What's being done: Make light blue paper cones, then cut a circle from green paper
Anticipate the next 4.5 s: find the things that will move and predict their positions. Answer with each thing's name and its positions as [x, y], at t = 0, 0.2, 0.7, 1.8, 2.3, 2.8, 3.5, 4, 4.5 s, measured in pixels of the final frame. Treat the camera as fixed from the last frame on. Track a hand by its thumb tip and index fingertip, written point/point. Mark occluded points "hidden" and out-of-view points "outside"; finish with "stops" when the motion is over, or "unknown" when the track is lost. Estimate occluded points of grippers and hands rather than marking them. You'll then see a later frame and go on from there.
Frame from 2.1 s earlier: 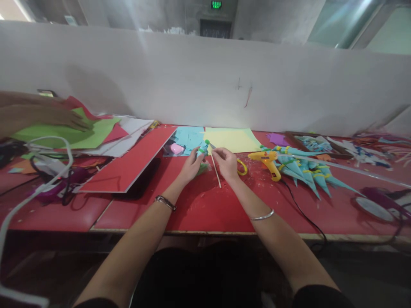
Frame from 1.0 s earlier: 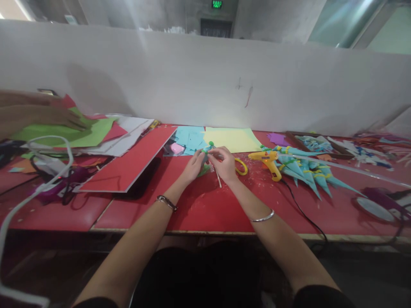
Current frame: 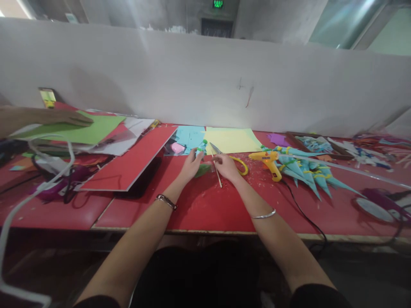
light blue paper cone: [200, 150] [201, 153] [201, 152] [204, 154] stops
left hand: [203, 152]/[204, 152] [205, 156]/[203, 151] [206, 154]/[204, 151] [209, 157]/[205, 149] [212, 159]/[209, 151] [211, 161]/[209, 151] [207, 160]/[204, 152] [206, 161]/[203, 153] [210, 162]/[204, 153]
right hand: [217, 162]/[211, 160] [218, 165]/[213, 165] [224, 185]/[218, 181] [211, 154]/[212, 155] [210, 156]/[210, 156] [210, 155]/[210, 155] [217, 157]/[218, 165] [216, 166]/[210, 165] [214, 165]/[213, 166]

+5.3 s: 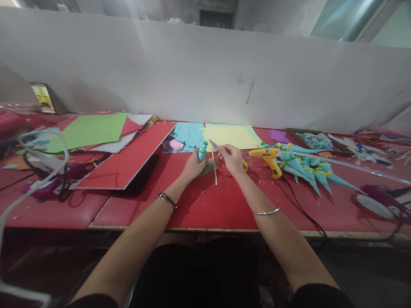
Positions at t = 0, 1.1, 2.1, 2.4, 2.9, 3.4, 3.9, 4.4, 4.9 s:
light blue paper cone: [202, 153] [204, 153] [205, 155] [205, 154] [205, 154] [208, 151] [210, 148] [246, 159] [317, 180]
left hand: [206, 159]/[204, 150] [209, 158]/[206, 152] [210, 158]/[208, 151] [211, 159]/[208, 150] [211, 160]/[207, 153] [212, 161]/[210, 161] [212, 160]/[211, 160] [216, 165]/[214, 171] [214, 169]/[213, 175]
right hand: [218, 147]/[217, 152] [212, 151]/[211, 151] [210, 152]/[208, 154] [210, 152]/[209, 155] [208, 152]/[209, 150] [205, 155]/[205, 148] [207, 151]/[206, 150] [243, 162]/[240, 169] [310, 185]/[312, 179]

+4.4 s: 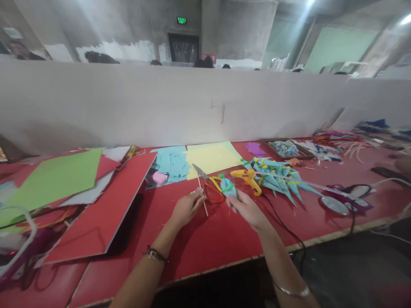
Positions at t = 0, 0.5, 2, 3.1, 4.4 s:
light blue paper cone: [229, 190] [291, 192] [277, 177] hidden hidden
light green paper sheet: [213, 157] [213, 157] [213, 157] [213, 157] [213, 140]
left hand: [203, 197]/[203, 202] [203, 200]/[203, 205] [201, 203]/[203, 207] [201, 208]/[203, 208] [201, 208]/[203, 210]
right hand: [227, 194]/[225, 200] [287, 199]/[288, 191] [277, 189]/[282, 186] [219, 147]/[224, 148] [224, 145]/[226, 145]

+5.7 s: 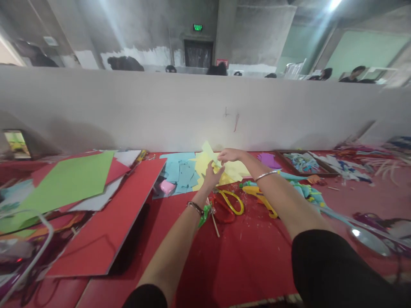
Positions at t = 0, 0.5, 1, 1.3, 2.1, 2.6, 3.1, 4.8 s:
light green paper sheet: [217, 157] [218, 158] [219, 158] [220, 157] [223, 150] [241, 132] [233, 126] [122, 181]
left hand: [225, 165]/[213, 161] [220, 160]/[219, 161] [220, 163]/[224, 164] [221, 163]/[224, 167] [226, 168]/[225, 163] [216, 189]/[218, 185] [191, 187]/[180, 173] [143, 211]/[142, 208]
right hand: [219, 161]/[220, 165] [219, 161]/[221, 165] [223, 161]/[224, 163] [219, 163]/[221, 162] [235, 148]/[234, 150] [263, 119]/[261, 121] [258, 103]/[256, 112] unknown

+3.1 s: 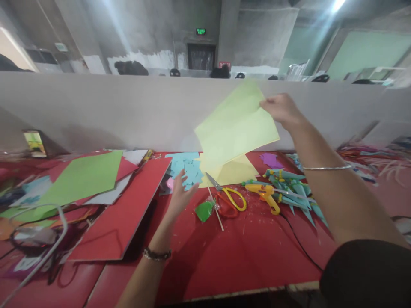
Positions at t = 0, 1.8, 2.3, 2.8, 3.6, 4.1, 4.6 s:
light green paper sheet: [236, 126] [136, 173] [134, 173] [137, 173] [196, 214] [220, 241] [223, 241]
pale yellow paper sheet: [228, 171] hidden [228, 159] [230, 162] hidden hidden hidden
left hand: [197, 182]/[185, 170] [153, 203]/[152, 200] [150, 203]/[146, 200] [153, 204]/[153, 201] [162, 241]/[163, 243] [172, 251]/[174, 237] unknown

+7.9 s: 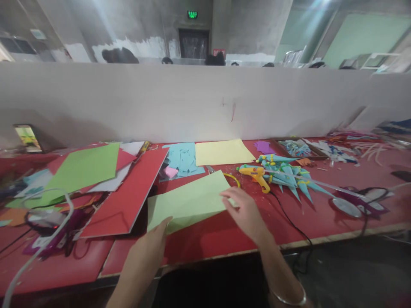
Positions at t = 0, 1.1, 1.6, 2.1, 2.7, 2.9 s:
light green paper sheet: [189, 203] [171, 180] [159, 176] [147, 175] [148, 177] [149, 172]
red and yellow scissors: [230, 178] [220, 186] [231, 182] [214, 156] [210, 154] [211, 154]
left hand: [157, 237]/[171, 220] [137, 234]/[144, 227] [129, 236]/[135, 233] [119, 245]/[127, 238] [120, 243]/[127, 239] [122, 241]/[128, 237]
right hand: [223, 202]/[217, 200] [216, 204]/[212, 199] [231, 193]/[222, 188] [213, 157]/[211, 155] [207, 159]/[203, 158] [205, 163]/[200, 162]

